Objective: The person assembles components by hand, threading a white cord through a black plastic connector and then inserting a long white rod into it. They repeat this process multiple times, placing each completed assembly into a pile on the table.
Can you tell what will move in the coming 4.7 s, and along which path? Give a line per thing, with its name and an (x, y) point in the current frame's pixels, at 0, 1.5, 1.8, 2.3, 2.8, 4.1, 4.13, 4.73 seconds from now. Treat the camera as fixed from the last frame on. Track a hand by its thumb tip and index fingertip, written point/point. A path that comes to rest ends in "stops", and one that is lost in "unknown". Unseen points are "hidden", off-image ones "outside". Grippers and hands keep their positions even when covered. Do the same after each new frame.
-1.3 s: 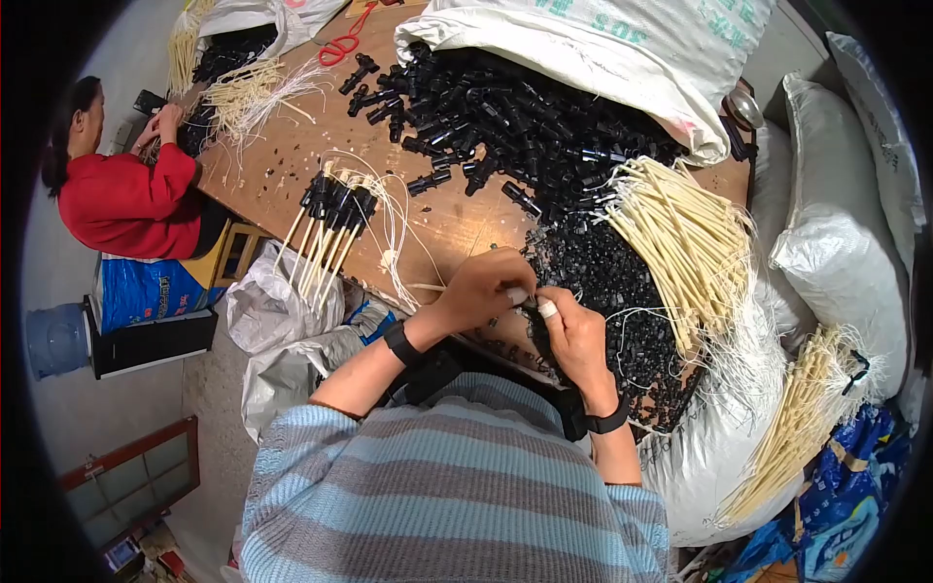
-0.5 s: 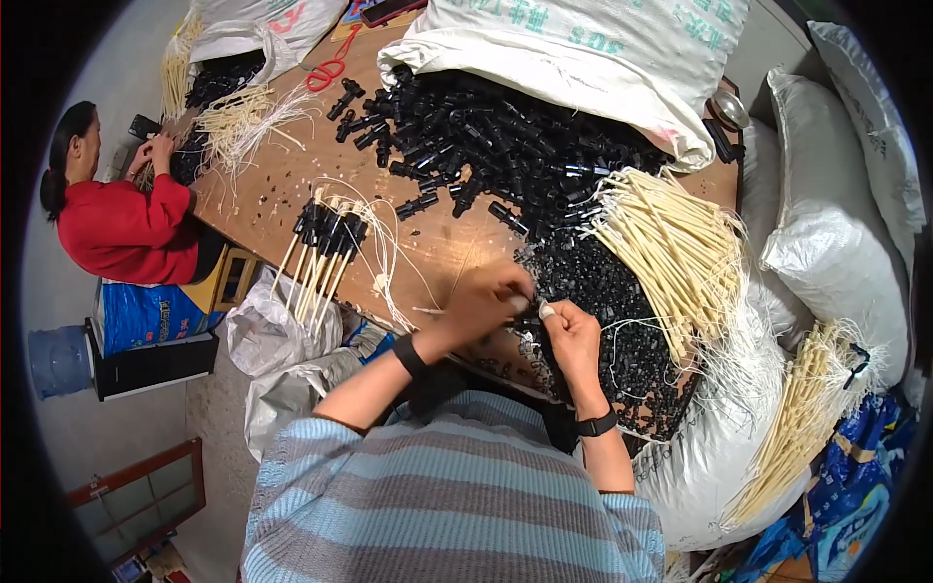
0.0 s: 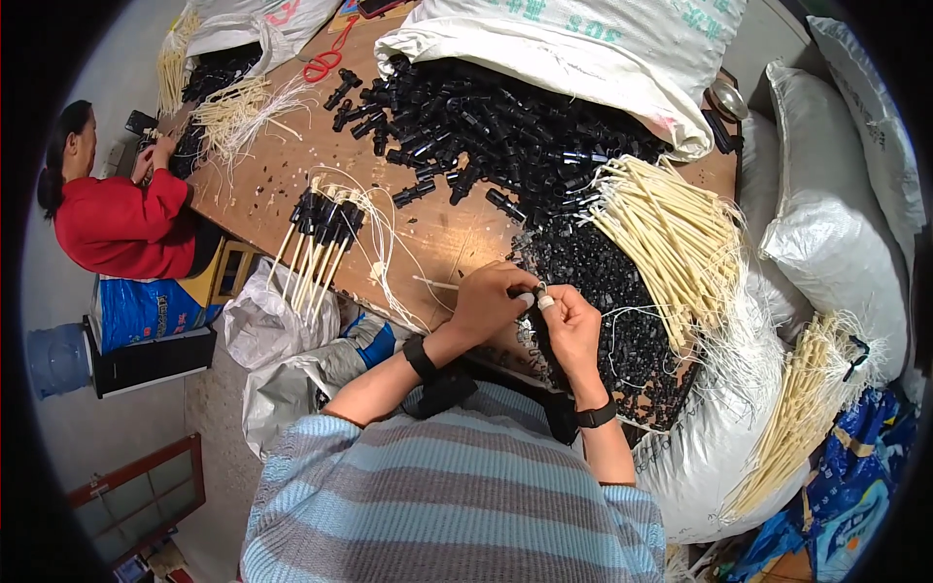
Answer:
white rod with black connector and cord: (525, 296) (329, 244) hidden hidden hidden hidden hidden hidden
black plastic connector: (413, 192) (413, 192) (429, 201) (457, 247) (482, 253) (511, 295) (512, 295) (511, 302)
white rod with cord: hidden hidden hidden hidden (553, 255) (491, 289) (491, 289) (494, 302)
left hand: (525, 296)/(532, 281) (378, 229)/(371, 196) (421, 214)/(422, 193) (453, 251)/(464, 235) (480, 266)/(504, 244) (491, 299)/(513, 279) (492, 299)/(515, 280) (506, 305)/(523, 291)
right hand: (541, 297)/(541, 299) (502, 317)/(502, 292) (655, 283)/(663, 279) (652, 286)/(657, 272) (594, 299)/(594, 285) (546, 305)/(543, 295) (545, 306)/(542, 296) (531, 312)/(530, 303)

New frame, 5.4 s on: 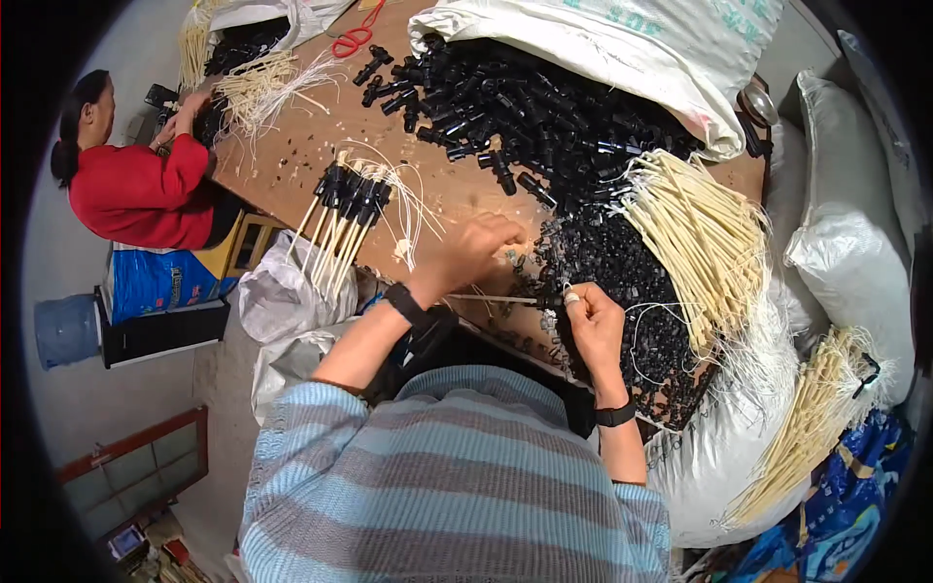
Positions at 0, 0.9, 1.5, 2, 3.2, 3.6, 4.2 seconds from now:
black plastic connector: (553, 302) (554, 293) (555, 287) (549, 276) (395, 214) stops
white rod with cord: (518, 300) (521, 292) (522, 278) (522, 280) (377, 246) stops
black plastic connector: (503, 175) (503, 175) (503, 175) (503, 175) (503, 175) (503, 183) (515, 225)
left hand: (499, 247)/(513, 238) (560, 305)/(581, 299) (553, 281)/(571, 255) (547, 276)/(561, 256) (470, 221)/(476, 191) (496, 197)/(488, 187) (508, 227)/(533, 209)
right hand: (570, 297)/(568, 296) (565, 295)/(559, 290) (562, 282)/(555, 282) (564, 291)/(562, 285) (615, 265)/(624, 254) (681, 280)/(687, 279) (606, 290)/(604, 273)

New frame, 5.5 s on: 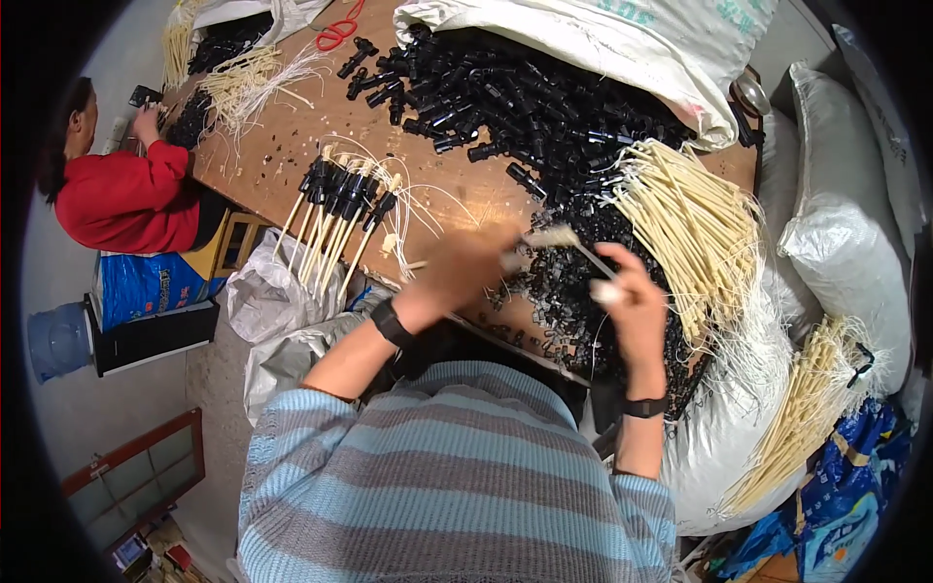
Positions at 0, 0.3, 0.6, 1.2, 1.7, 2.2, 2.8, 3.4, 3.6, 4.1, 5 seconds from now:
black plastic connector: hidden (520, 254) (522, 262) (532, 276) (534, 281) (533, 265) (542, 293) (530, 295) (541, 300) (543, 300) (550, 275)
white rod with cord: (496, 249) (514, 257) (506, 261) (511, 268) (510, 272) (513, 261) (516, 283) (512, 293) (517, 299) (519, 298) (537, 277)
left hand: (510, 257)/(515, 241) (522, 274)/(534, 256) (506, 270)/(526, 248) (513, 277)/(539, 261) (514, 281)/(543, 263) (516, 272)/(537, 248) (524, 292)/(552, 273) (525, 292)/(537, 285) (457, 242)/(465, 233) (489, 237)/(499, 229) (532, 283)/(554, 264)
right hand: (597, 284)/(605, 289) (541, 296)/(542, 285) (559, 284)/(558, 273) (559, 286)/(557, 279) (556, 290)/(554, 282) (564, 289)/(562, 279) (552, 295)/(550, 280) (544, 300)/(541, 289) (558, 299)/(554, 289) (559, 295)/(555, 290) (558, 281)/(559, 269)

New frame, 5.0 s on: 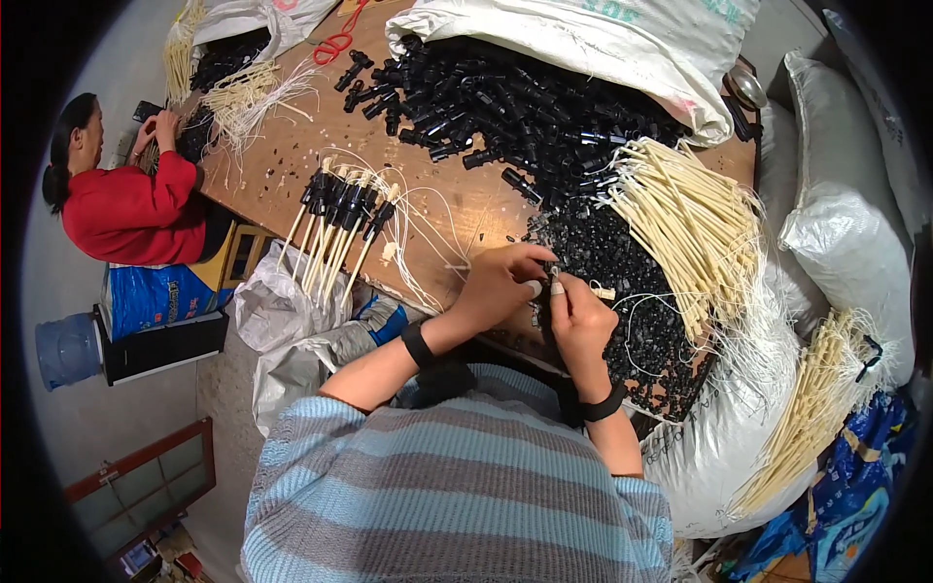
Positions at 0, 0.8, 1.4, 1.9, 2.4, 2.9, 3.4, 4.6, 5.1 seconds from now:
black plastic connector: (548, 278) (534, 278) (536, 276) (541, 279) (538, 274) (556, 287) (371, 209) hidden hidden
white rod with cord: (536, 281) (531, 275) (530, 275) (532, 284) (505, 254) (506, 285) (356, 244) hidden hidden
black plastic connector: (520, 185) (520, 185) (520, 185) (520, 185) (520, 185) (520, 185) (520, 185) (505, 222) (507, 236)
white rod with cord: hidden hidden hidden hidden hidden hidden hidden (666, 205) (646, 235)
black plastic connector: hidden hidden hidden hidden hidden hidden hidden (481, 192) (520, 179)
left hand: (531, 287)/(552, 268) (521, 270)/(529, 265) (533, 271)/(540, 266) (537, 273)/(540, 269) (532, 266)/(545, 257) (531, 299)/(545, 277) (374, 219)/(361, 196) (503, 235)/(508, 214) (508, 242)/(520, 227)
right hand: (557, 284)/(558, 272) (553, 287)/(564, 291) (551, 284)/(557, 274) (558, 289)/(558, 282) (556, 289)/(560, 286) (556, 295)/(559, 282) (513, 301)/(517, 274) (677, 260)/(686, 247) (648, 267)/(652, 255)

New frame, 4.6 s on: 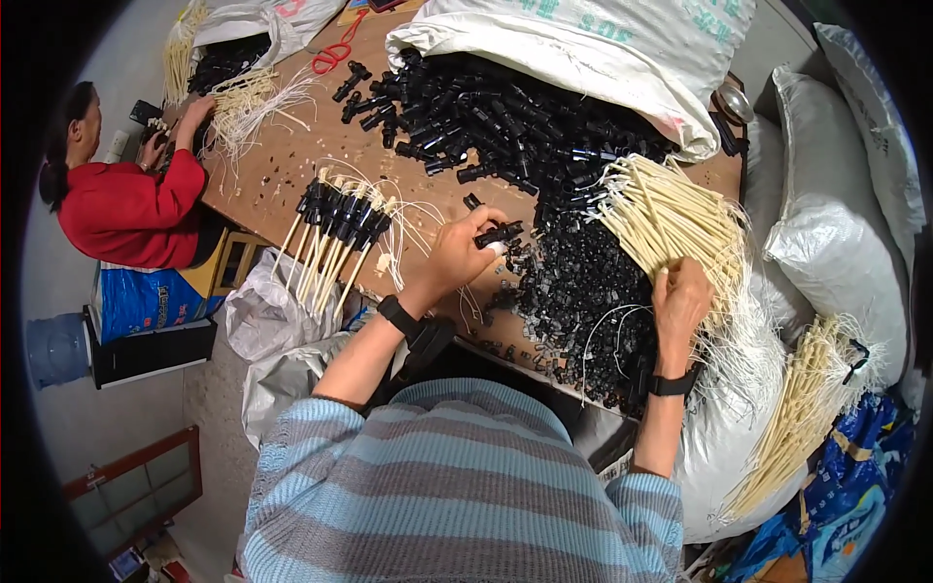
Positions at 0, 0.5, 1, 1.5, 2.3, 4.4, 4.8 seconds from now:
white rod with cord: (655, 219) (635, 248) (563, 300) (491, 287) (463, 259) (506, 299) (517, 294)
black plastic connector: (475, 206) (514, 193) stops
left hand: (496, 248)/(502, 227) (501, 255)/(513, 240) (487, 257)/(518, 237) (511, 304)/(536, 283) (497, 264)/(505, 250) (482, 231)/(501, 217) (535, 285)/(543, 272)
right hand: (665, 271)/(673, 259) (637, 278)/(641, 267) (589, 331)/(588, 315) (564, 301)/(569, 277) (616, 311)/(609, 311) (555, 304)/(551, 301) (554, 290)/(550, 297)

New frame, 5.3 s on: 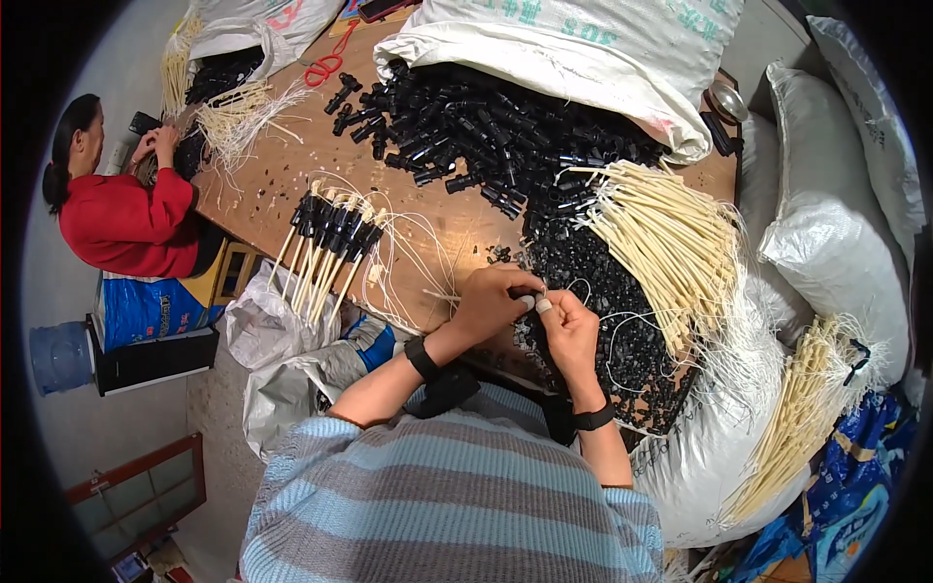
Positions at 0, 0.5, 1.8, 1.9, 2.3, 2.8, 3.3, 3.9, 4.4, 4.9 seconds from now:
black plastic connector: (501, 201) (501, 201) hidden hidden (503, 228) (488, 250) hidden hidden (466, 255) (507, 281)
white rod with cord: hidden hidden hidden hidden hidden (559, 275) (541, 294) (550, 298) (475, 252) (516, 275)
white rod with cord: hidden hidden hidden hidden hidden (565, 272) (576, 295) stops
left hand: (529, 300)/(538, 282) (526, 310)/(543, 289) (482, 225)/(496, 208) (492, 217)/(506, 201) (493, 233)/(500, 215) (487, 261)/(508, 241) (498, 278)/(522, 263) (503, 293)/(535, 291) (469, 266)/(469, 251) (501, 302)/(514, 281)
right hand: (540, 299)/(538, 301) (558, 306)/(554, 293) (641, 279)/(647, 276) (652, 278)/(659, 277) (650, 295)/(655, 291) (602, 290)/(597, 271) (568, 305)/(561, 289) (584, 301)/(583, 265) (700, 287)/(674, 294) (539, 308)/(536, 299)

